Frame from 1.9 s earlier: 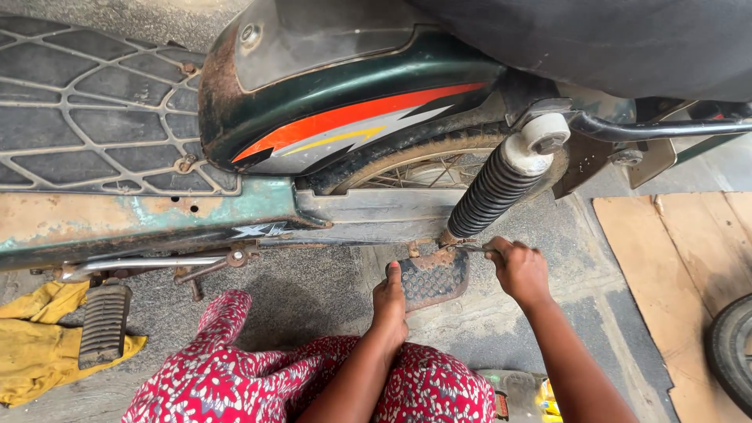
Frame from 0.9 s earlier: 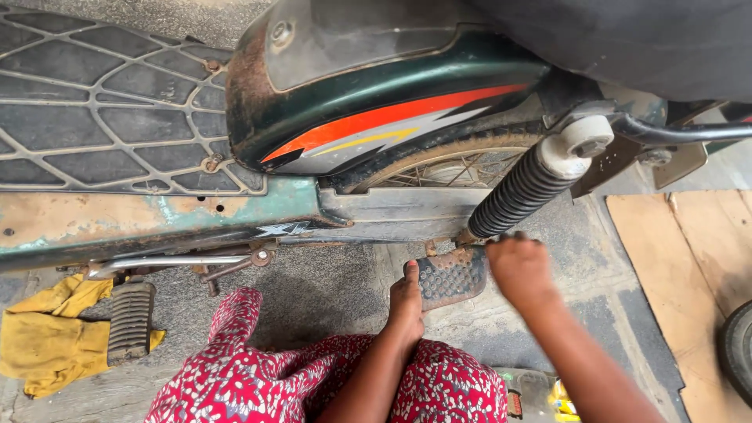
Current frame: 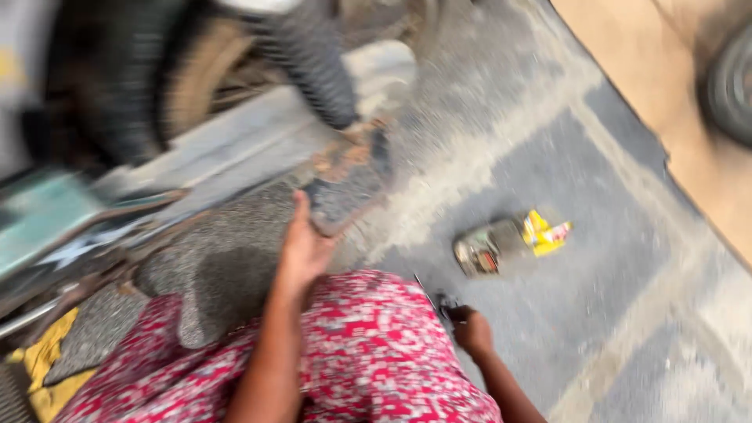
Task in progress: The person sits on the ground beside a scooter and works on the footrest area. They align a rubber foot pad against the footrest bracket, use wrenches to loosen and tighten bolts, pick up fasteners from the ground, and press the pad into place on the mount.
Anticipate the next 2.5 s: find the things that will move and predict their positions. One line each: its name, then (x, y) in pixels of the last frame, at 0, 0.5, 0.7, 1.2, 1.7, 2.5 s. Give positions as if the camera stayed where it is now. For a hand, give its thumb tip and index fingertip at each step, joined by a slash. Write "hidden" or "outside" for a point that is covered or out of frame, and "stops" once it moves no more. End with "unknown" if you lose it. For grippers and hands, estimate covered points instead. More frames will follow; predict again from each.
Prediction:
dark flat wrench: hidden (413, 307) (416, 301) (429, 259) (394, 147) (371, 109)
left hand: (296, 193)/(328, 190) (306, 200)/(322, 197) (306, 199)/(323, 196) (303, 195)/(317, 192) (309, 194)/(326, 191) (314, 187)/(327, 185)
right hand: (456, 323)/(454, 312) (422, 318)/(420, 307) (422, 309)/(419, 295) (428, 250)/(421, 253) (392, 152)/(388, 142) (389, 106)/(387, 114)

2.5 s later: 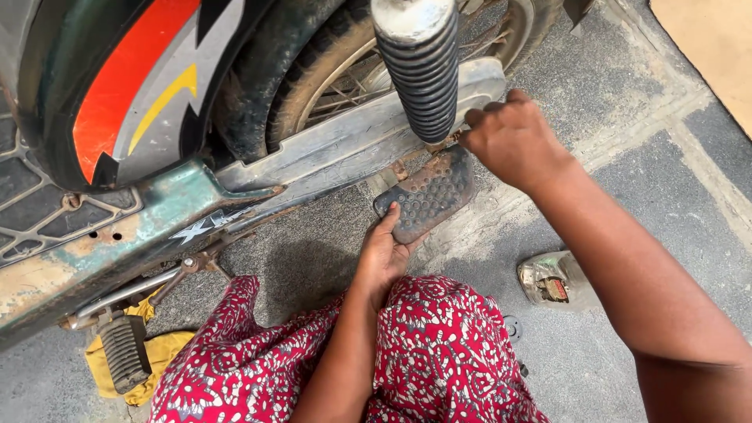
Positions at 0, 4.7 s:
left hand: (396, 205)/(405, 203) outside
right hand: (483, 136)/(479, 143) (558, 269)/(503, 260)

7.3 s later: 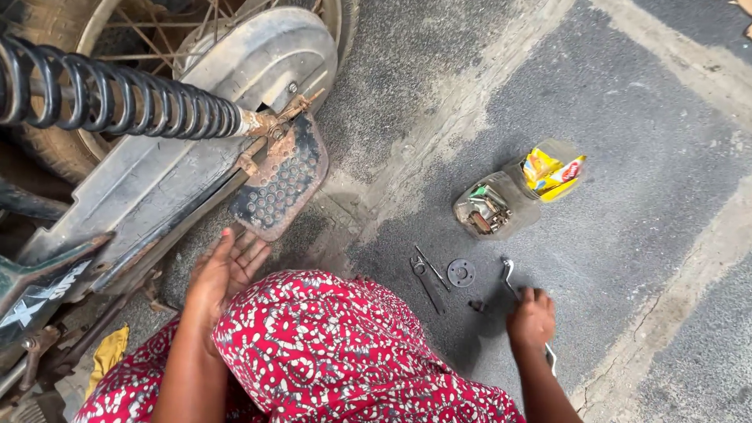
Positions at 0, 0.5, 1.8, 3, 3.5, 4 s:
rusty footrest plate with black rubber pad: (283, 177) (283, 177) (258, 188) (259, 194) (273, 199) (277, 199)
dark flat wrench: (427, 286) (430, 289) (212, 111) (317, 133) (276, 198) (276, 198)
left hand: (228, 230)/(242, 229) (231, 223)/(241, 222) (253, 209)/(262, 209) (254, 217)/(263, 220) (267, 216)/(277, 225) (271, 213)/(280, 222)
right hand: (514, 298)/(518, 289) (444, 299)/(443, 292) (252, 99)/(236, 100) (308, 153)/(295, 146) (249, 169)/(257, 159) (259, 151)/(279, 144)

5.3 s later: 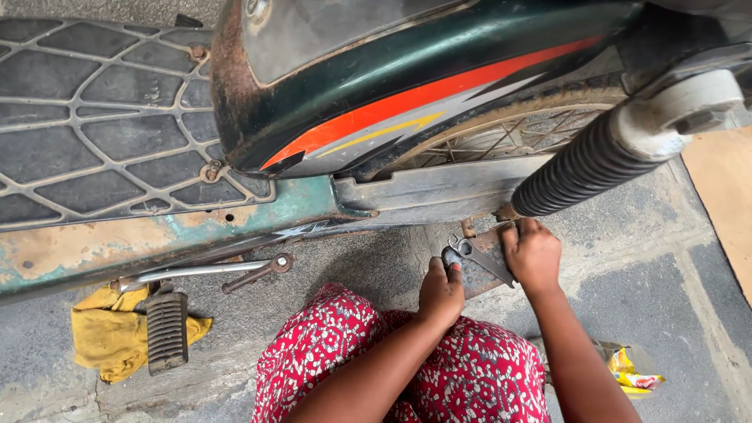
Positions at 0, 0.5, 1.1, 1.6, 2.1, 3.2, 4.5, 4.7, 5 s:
right hand: (510, 226)/(520, 231) (504, 229)/(517, 231) (503, 227)/(519, 233) (501, 226)/(515, 229) (503, 226)/(509, 232) (501, 228)/(513, 230) (497, 233)/(505, 230) (495, 240)/(502, 238) (541, 252)/(540, 251)

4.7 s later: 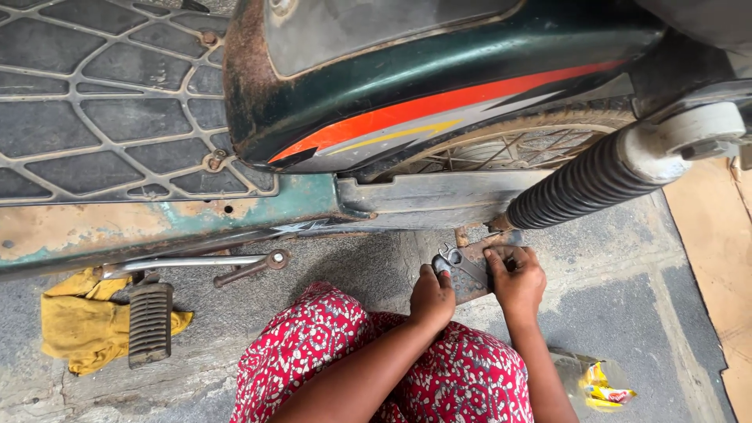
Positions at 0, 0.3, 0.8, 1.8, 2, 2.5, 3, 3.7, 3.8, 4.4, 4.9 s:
left hand: (446, 271)/(436, 274) (447, 270)/(438, 273) (447, 267)/(441, 273) (442, 261)/(444, 271) (441, 259)/(442, 266) (449, 263)/(443, 268) (454, 267)/(450, 267) (450, 260)/(446, 260) (450, 261)/(444, 263) (452, 269)/(449, 265) (445, 265)/(447, 274)
right hand: (493, 251)/(499, 249) (535, 266)/(535, 265) (524, 268)/(519, 281) (525, 269)/(518, 277) (522, 269)/(514, 279) (519, 266)/(512, 274) (517, 265)/(513, 276) (507, 277)/(504, 272) (506, 277)/(505, 272) (503, 274)/(504, 268) (511, 276)/(513, 273)

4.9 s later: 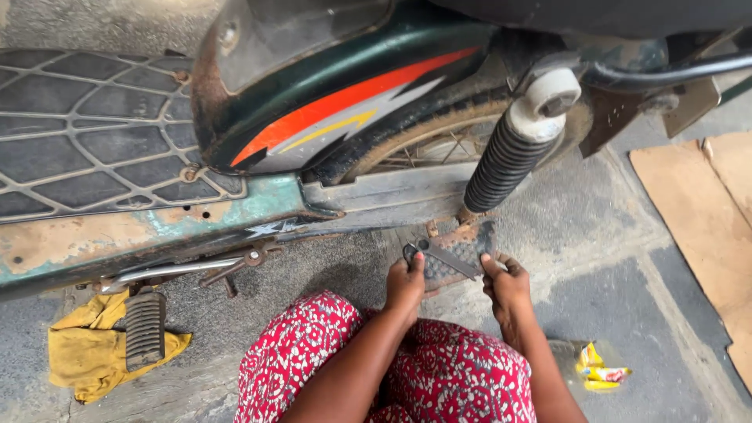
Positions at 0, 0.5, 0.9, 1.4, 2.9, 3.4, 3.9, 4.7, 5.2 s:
rusty footrest plate with black rubber pad: (454, 251) (452, 252) (449, 253) (437, 249) (452, 264) (452, 263) (451, 258) (437, 260) (432, 242)
dark flat wrench: (448, 258) (448, 258) (446, 264) (493, 308) (533, 312) (494, 307) (494, 304) (485, 311) (477, 320)
left hand: (420, 255)/(426, 264) (422, 255)/(423, 271) (418, 255)/(423, 268) (407, 254)/(411, 259) (429, 295)/(432, 285) (429, 285)/(431, 277) (424, 278)/(419, 276) (402, 259)/(402, 274) (407, 235)/(409, 241)
right hand: (484, 257)/(488, 255) (483, 257)/(494, 251) (455, 287)/(459, 265) (507, 332)/(508, 329) (585, 248)/(552, 256) (477, 273)/(476, 259) (481, 266)/(479, 250) (479, 266)/(483, 251) (477, 261)/(481, 246)

